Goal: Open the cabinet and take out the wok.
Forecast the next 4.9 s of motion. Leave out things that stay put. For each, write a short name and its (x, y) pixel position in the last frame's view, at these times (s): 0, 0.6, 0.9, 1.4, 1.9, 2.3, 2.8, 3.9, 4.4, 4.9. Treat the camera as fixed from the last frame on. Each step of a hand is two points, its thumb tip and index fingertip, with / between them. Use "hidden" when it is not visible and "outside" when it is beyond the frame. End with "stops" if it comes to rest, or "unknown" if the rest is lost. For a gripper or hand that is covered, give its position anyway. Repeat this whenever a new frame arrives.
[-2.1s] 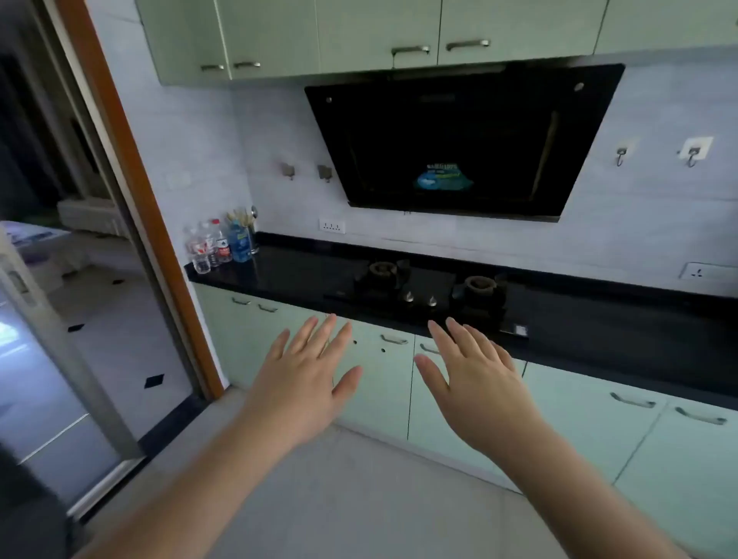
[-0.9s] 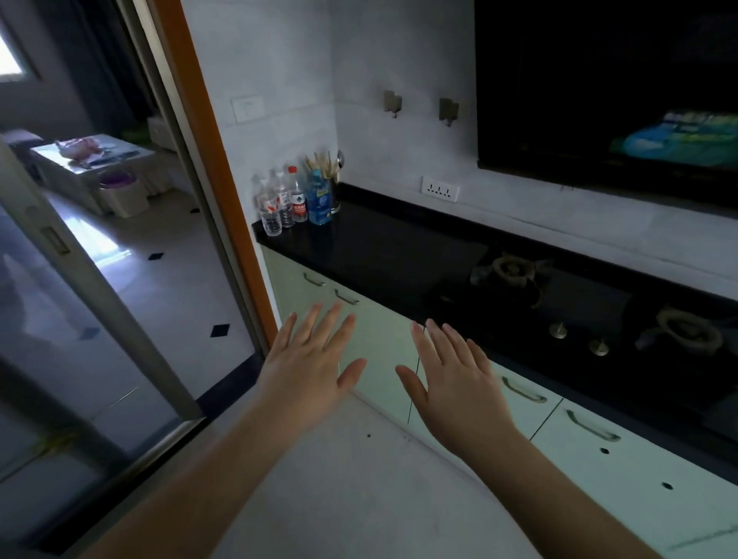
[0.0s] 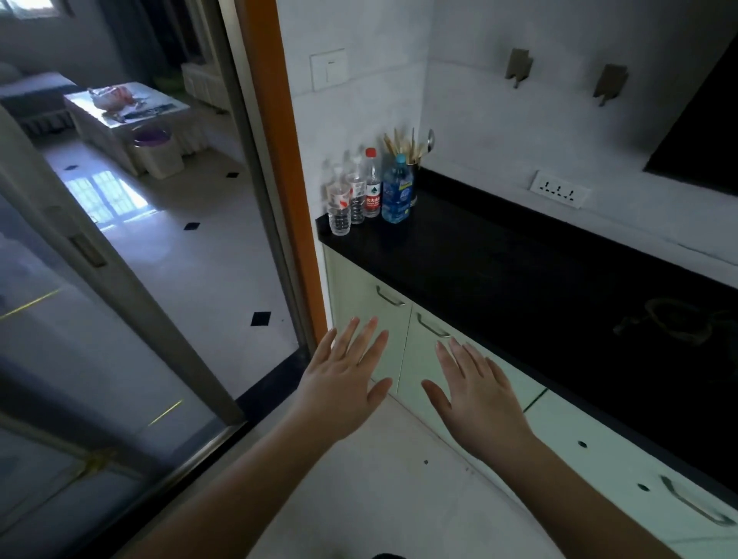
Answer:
pale green cabinet door: (369, 317) (369, 317) (369, 317) (369, 317) (369, 317) (376, 322) (368, 325) (324, 312) (322, 316) (309, 319)
pale green cabinet door: (444, 371) (444, 371) (444, 371) (444, 371) (444, 371) (460, 373) (460, 384) (467, 446) (498, 477) (501, 477)
left hand: (393, 374)/(387, 323) (391, 320)/(392, 291) (397, 315)/(399, 290) (400, 317)/(403, 303) (388, 307)/(400, 294) (392, 311)/(397, 303) (371, 321)/(375, 319) (317, 338)/(308, 309) (305, 340)/(307, 335) (273, 332)/(278, 325)
right hand: (428, 378)/(441, 335) (405, 317)/(422, 298) (416, 306)/(426, 297) (409, 324)/(423, 313) (411, 327)/(427, 323) (407, 322)/(421, 318) (398, 328)/(408, 346) (410, 464)/(428, 447) (443, 501)/(470, 497) (383, 421)/(411, 419)

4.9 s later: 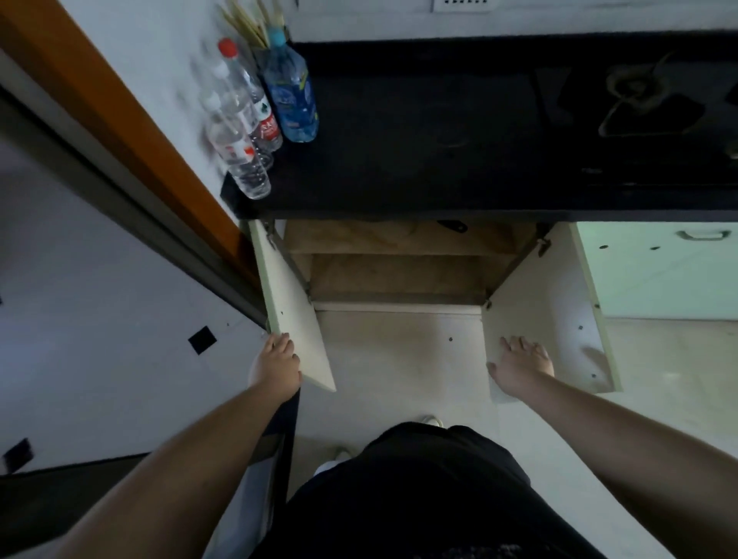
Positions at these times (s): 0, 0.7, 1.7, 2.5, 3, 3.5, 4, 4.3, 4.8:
pale green cabinet door: (291, 311) (277, 306) (275, 292) stops
black wok with long handle: (451, 225) (451, 225) (451, 225) (451, 225) (451, 225) (451, 225) (381, 222) (385, 237) (391, 249)
left hand: (301, 363)/(291, 351) (215, 383)/(219, 359) (354, 297)/(354, 281) (406, 258)/(401, 258) (414, 248)/(415, 249) (413, 231)/(418, 237) (405, 234)/(419, 240) (413, 254)/(422, 258) (413, 273)/(421, 272)
right hand: (490, 357)/(504, 335) (371, 366)/(389, 329) (415, 310)/(437, 280) (448, 243)/(461, 222) (439, 222)/(447, 214) (426, 230)/(441, 229) (408, 256)/(411, 263) (403, 285)/(403, 288) (391, 305)/(389, 307)

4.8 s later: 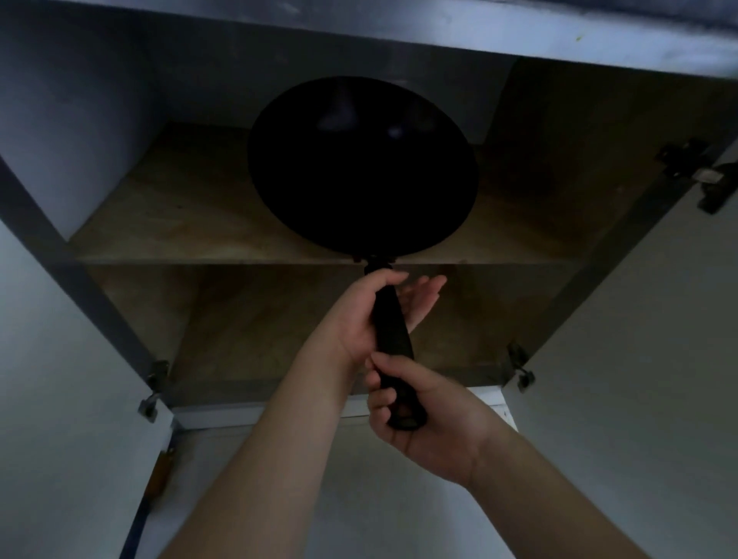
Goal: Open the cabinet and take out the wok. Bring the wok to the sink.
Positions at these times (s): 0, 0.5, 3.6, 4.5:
black wok with long handle: (362, 167) (404, 184) hidden hidden
left hand: (414, 276)/(432, 277) (414, 260)/(409, 285) unknown
right hand: (368, 362)/(362, 368) (384, 364)/(366, 368) unknown

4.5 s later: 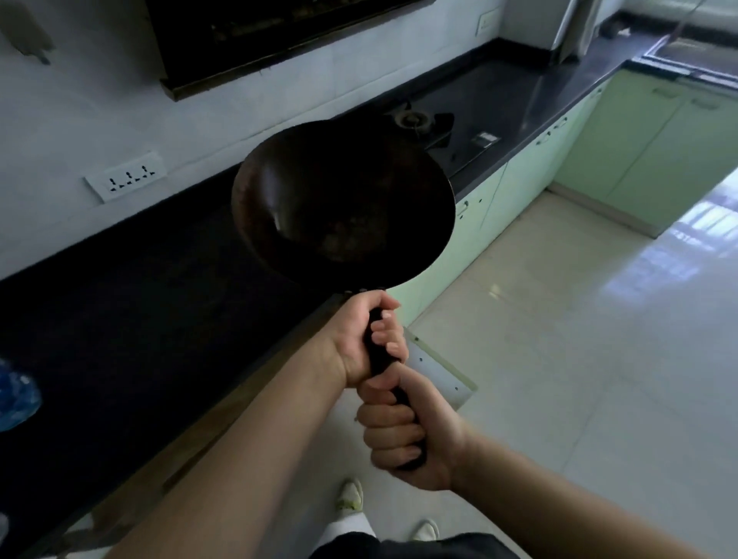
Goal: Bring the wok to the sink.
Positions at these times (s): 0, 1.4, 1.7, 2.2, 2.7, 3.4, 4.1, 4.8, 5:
black wok with long handle: (344, 205) outside outside outside outside outside outside outside outside
left hand: (403, 308)/(381, 319) outside outside outside/(737, 176) outside/(729, 122) outside (715, 49)/(707, 42) outside outside
right hand: (367, 389)/(397, 399) outside outside (726, 187)/outside (719, 127)/(730, 139) outside (704, 40)/(716, 41) outside outside

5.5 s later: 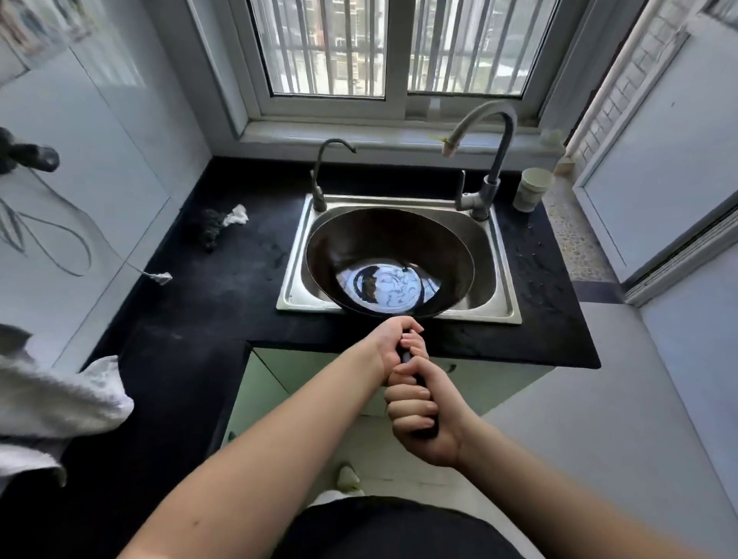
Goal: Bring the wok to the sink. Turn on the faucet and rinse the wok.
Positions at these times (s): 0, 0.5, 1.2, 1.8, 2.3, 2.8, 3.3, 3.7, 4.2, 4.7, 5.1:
black wok with long handle: (390, 263) (380, 238) (416, 234) (424, 236) (417, 243) (410, 249) (403, 257) (406, 254) (412, 252) stops
left hand: (425, 335)/(406, 335) (411, 296)/(393, 289) (439, 280)/(427, 273) (440, 289)/(430, 279) (429, 287)/(429, 293) (399, 275)/(433, 324) (424, 297)/(429, 315) (420, 313)/(415, 313) (400, 318)/(397, 313) (389, 319)/(391, 318) (382, 317)/(383, 319)
right hand: (394, 374)/(417, 384) (380, 306)/(398, 314) (423, 279)/(439, 287) (425, 282)/(440, 285) (405, 300)/(407, 300) (411, 290)/(399, 315) (462, 310)/(444, 328) (479, 288)/(470, 289) (460, 214)/(461, 197) (462, 192)/(460, 177) (454, 208)/(453, 185)

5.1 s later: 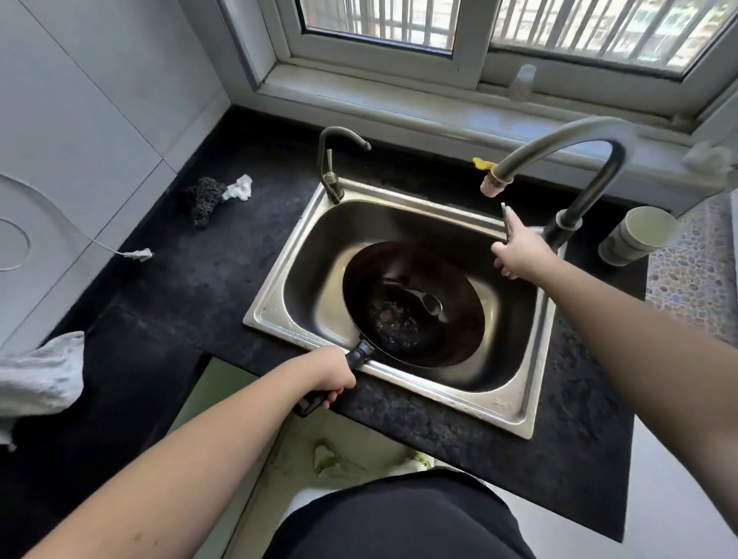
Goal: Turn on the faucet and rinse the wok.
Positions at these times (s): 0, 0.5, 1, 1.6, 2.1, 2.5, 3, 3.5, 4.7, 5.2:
black wok with long handle: (413, 304) (412, 305) (398, 309) (388, 312) (385, 310) (386, 305) (393, 298) (399, 307) (383, 304) (387, 300)
left hand: (344, 381)/(342, 386) (344, 381)/(340, 386) (342, 375)/(345, 383) (341, 383)/(339, 393) (326, 392)/(323, 413) (323, 399)/(323, 410) (324, 399)/(328, 400) (323, 398)/(326, 395) (322, 400)/(323, 405) (324, 408)/(328, 405)
right hand: (497, 247)/(510, 209) (422, 363)/(410, 368) (353, 363)/(342, 347) (347, 364)/(339, 352) (333, 375)/(330, 357) (331, 389)/(327, 365) (324, 394)/(321, 367) (324, 391)/(322, 365) (329, 397)/(321, 369) (328, 417)/(319, 380)

